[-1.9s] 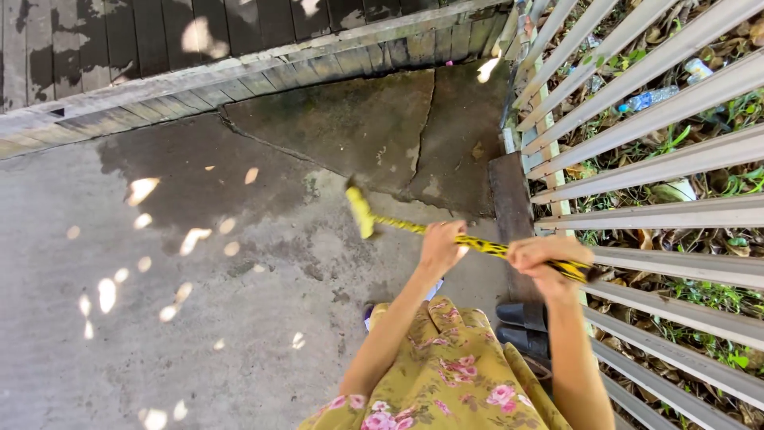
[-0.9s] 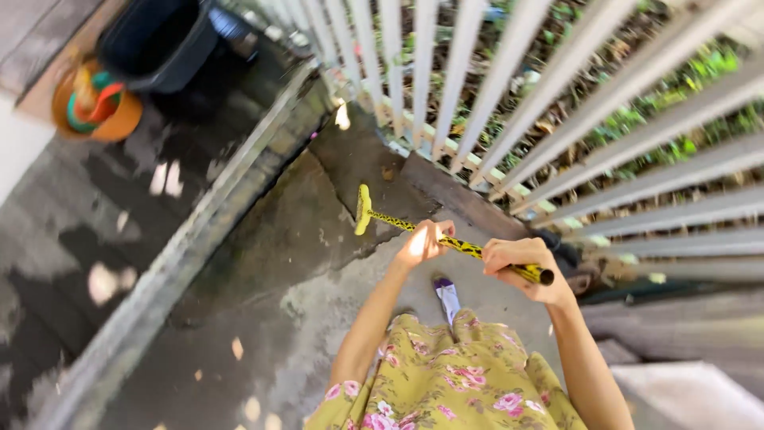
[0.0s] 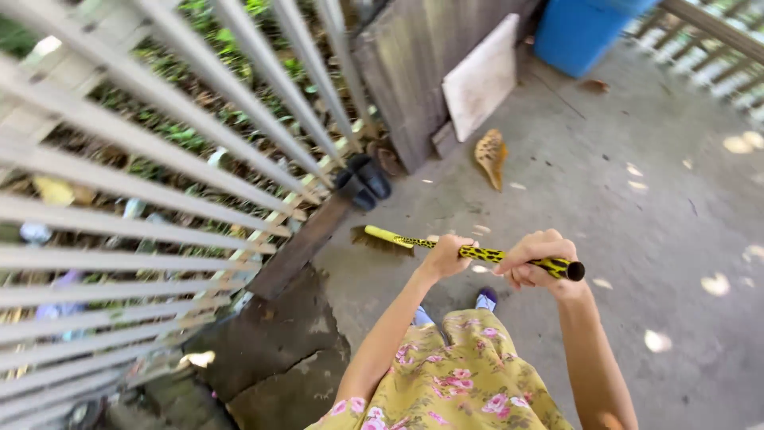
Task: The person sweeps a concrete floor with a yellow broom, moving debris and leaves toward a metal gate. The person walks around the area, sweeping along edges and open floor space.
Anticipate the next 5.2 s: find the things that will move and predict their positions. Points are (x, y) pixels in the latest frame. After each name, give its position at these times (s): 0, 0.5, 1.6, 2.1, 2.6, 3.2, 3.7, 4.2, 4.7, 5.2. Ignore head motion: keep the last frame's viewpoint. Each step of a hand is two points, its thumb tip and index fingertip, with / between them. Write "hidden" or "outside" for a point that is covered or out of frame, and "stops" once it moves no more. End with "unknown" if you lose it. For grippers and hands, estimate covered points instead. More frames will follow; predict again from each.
yellow broom with black-patterned handle: (425, 244) (685, 220) (758, 218) (651, 210) (714, 160) outside (712, 57) outside outside outside
large yellow-brown spotted leaf: (491, 155) (491, 155) (491, 155) (636, 133) (616, 135) (430, 194) stops
small curled reddish-brown leaf: (593, 86) (593, 86) (593, 86) (593, 86) (593, 86) (593, 86) (593, 86) outside outside outside
long thin twig: (556, 93) (556, 93) (556, 93) (556, 93) (556, 93) (556, 93) (556, 93) (642, 37) outside (524, 110)
left hand: (474, 252)/(467, 254) (687, 253)/(680, 247) (748, 251)/(727, 258) (642, 228)/(634, 237) (705, 193)/(702, 198) outside/(760, 82) (690, 94)/(684, 103) outside outside outside
right hand: (517, 267)/(502, 273) (749, 271)/(763, 289) outside (746, 227)/(743, 250) outside outside outside outside outside outside

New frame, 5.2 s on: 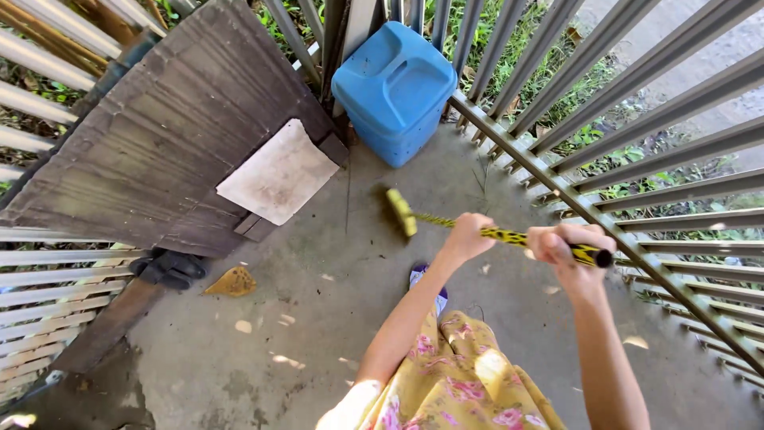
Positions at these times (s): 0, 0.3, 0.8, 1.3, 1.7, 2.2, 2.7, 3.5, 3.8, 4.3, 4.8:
yellow broom with black-patterned handle: (451, 223) (480, 166) (368, 217) (479, 176) (363, 234) (306, 194) (213, 239) (232, 221) (188, 284) (210, 229) (159, 304)
large yellow-brown spotted leaf: (233, 283) (233, 283) (233, 283) (233, 283) (233, 283) (233, 283) (233, 283) (233, 283) (113, 308) (194, 320) (194, 320)
small curled reddish-brown leaf: (404, 189) (404, 189) (317, 212) (200, 290) (200, 290) (200, 290) (200, 290) (200, 290) (95, 312) (175, 316) (175, 316)
long thin twig: (347, 201) (347, 201) (347, 201) (347, 201) (347, 201) (347, 201) (347, 201) (246, 229) (317, 215) stops
left hand: (493, 236)/(485, 241) (506, 186)/(495, 193) (411, 228)/(404, 233) (519, 188)/(514, 196) (408, 238)/(401, 243) (368, 186)/(371, 188) (273, 234)/(269, 237) (285, 205)/(287, 212) (251, 266)/(254, 272) (281, 212)/(280, 221) (220, 286)/(219, 291)
right hand: (541, 232)/(552, 264) (465, 207)/(484, 222) (415, 212)/(426, 231) (490, 208)/(495, 213) (409, 226)/(422, 243) (326, 169)/(349, 195) (190, 232)/(209, 242) (203, 236)/(211, 244) (178, 262)/(194, 275) (179, 234)/(200, 235) (151, 296)/(168, 303)

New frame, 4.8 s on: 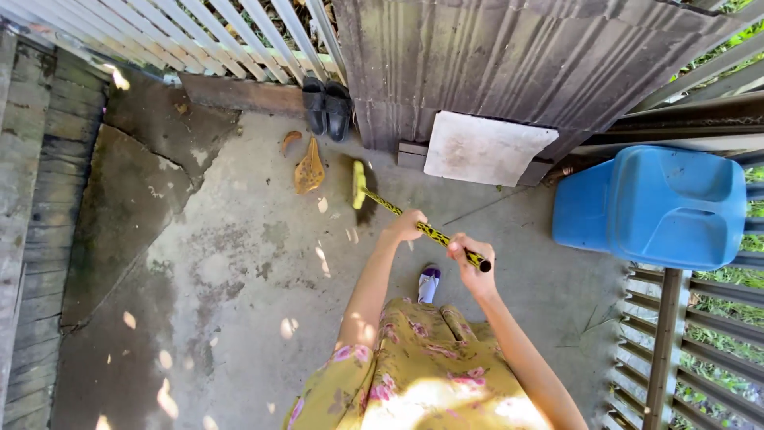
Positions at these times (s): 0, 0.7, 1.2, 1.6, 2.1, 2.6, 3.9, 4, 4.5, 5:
yellow broom with black-patterned handle: (398, 211) (428, 159) (294, 126) (236, 97) (276, 172) (235, 75) (334, 229) (358, 252) (599, 357) (505, 389)
large yellow-brown spotted leaf: (309, 170) (309, 170) (309, 170) (172, 111) (256, 165) stops
left hand: (423, 230)/(418, 232) (444, 158)/(436, 172) (329, 119)/(328, 123) (289, 82)/(281, 86) (301, 153)/(279, 146) (263, 69)/(263, 62) (325, 192)/(310, 196) (341, 210)/(327, 215) (543, 316)/(539, 326) (454, 326)/(444, 344)
right hand: (449, 241)/(450, 257) (401, 134)/(412, 139) (282, 88)/(291, 90) (234, 25)/(253, 36) (241, 57)/(251, 54) (205, 6)/outside (279, 158)/(285, 133) (296, 171)/(303, 155) (539, 355)/(544, 332) (483, 396)/(488, 357)

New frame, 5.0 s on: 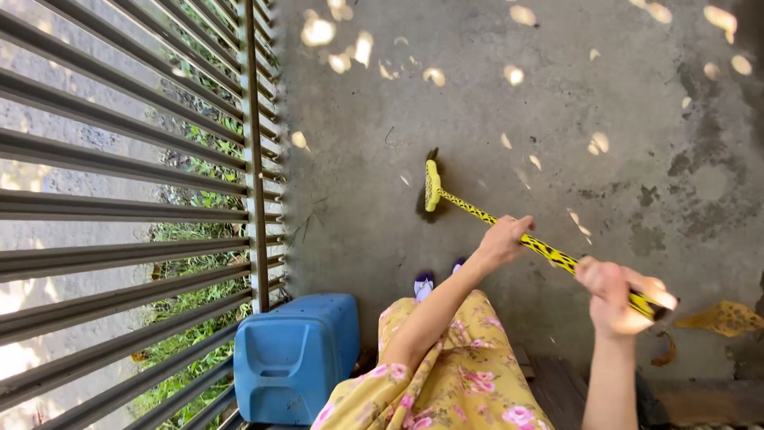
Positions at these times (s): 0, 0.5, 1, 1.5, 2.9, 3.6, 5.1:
yellow broom with black-patterned handle: (489, 220) (398, 216) (540, 155) (316, 95) outside outside outside
left hand: (523, 249)/(532, 230) (423, 223)/(427, 217) (557, 191)/(564, 183) (354, 127)/(365, 120) (465, 63)/(477, 50) outside outside
right hand: (607, 262)/(609, 303) (494, 211)/(500, 234) (622, 173)/(615, 203) (383, 84)/(391, 104) outside outside outside

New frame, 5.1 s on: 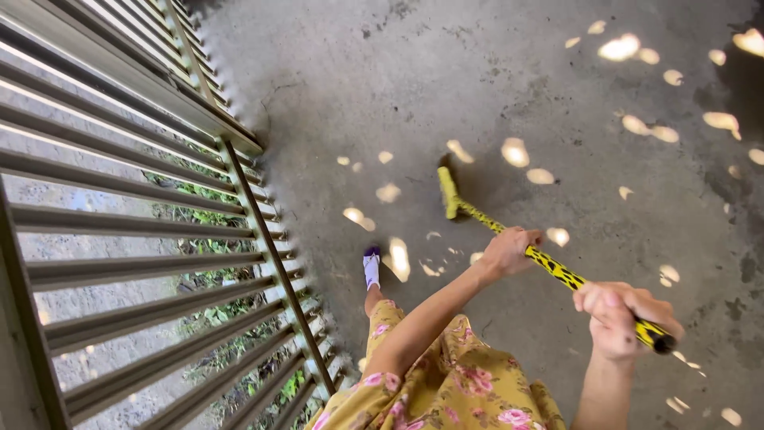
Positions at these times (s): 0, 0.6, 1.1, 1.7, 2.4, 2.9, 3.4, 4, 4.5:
yellow broom with black-patterned handle: (495, 227) (328, 181) (380, 129) (376, 138) (261, 49) outside outside outside outside
left hand: (532, 261)/(537, 248) (368, 201)/(379, 197) (423, 169)/(429, 156) (414, 172)/(423, 167) (308, 92)/(320, 72) (355, 58)/(357, 50) (296, 5)/outside outside outside
right hand: (606, 294)/(611, 327) (378, 183)/(373, 200) (451, 146)/(456, 171) (426, 127)/(422, 146) (317, 31)/(315, 39) outside outside outside outside

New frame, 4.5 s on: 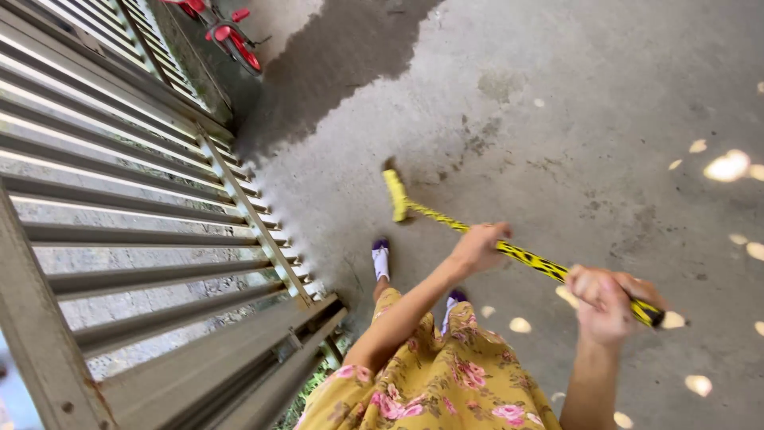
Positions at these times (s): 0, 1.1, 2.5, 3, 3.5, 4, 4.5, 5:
yellow broom with black-patterned handle: (463, 228) (370, 99) (251, 55) (370, 14) (346, 2) outside outside outside
left hand: (500, 252)/(509, 236) (412, 136)/(416, 123) (286, 96)/(299, 92) (403, 81)/(409, 73) (371, 61)/(379, 60) (505, 60)/(508, 56) (428, 55)/(428, 57) (532, 79)/(529, 80)
right hand: (602, 279)/(617, 303) (456, 100)/(455, 113) (284, 16)/(282, 27) outside outside outside outside outside

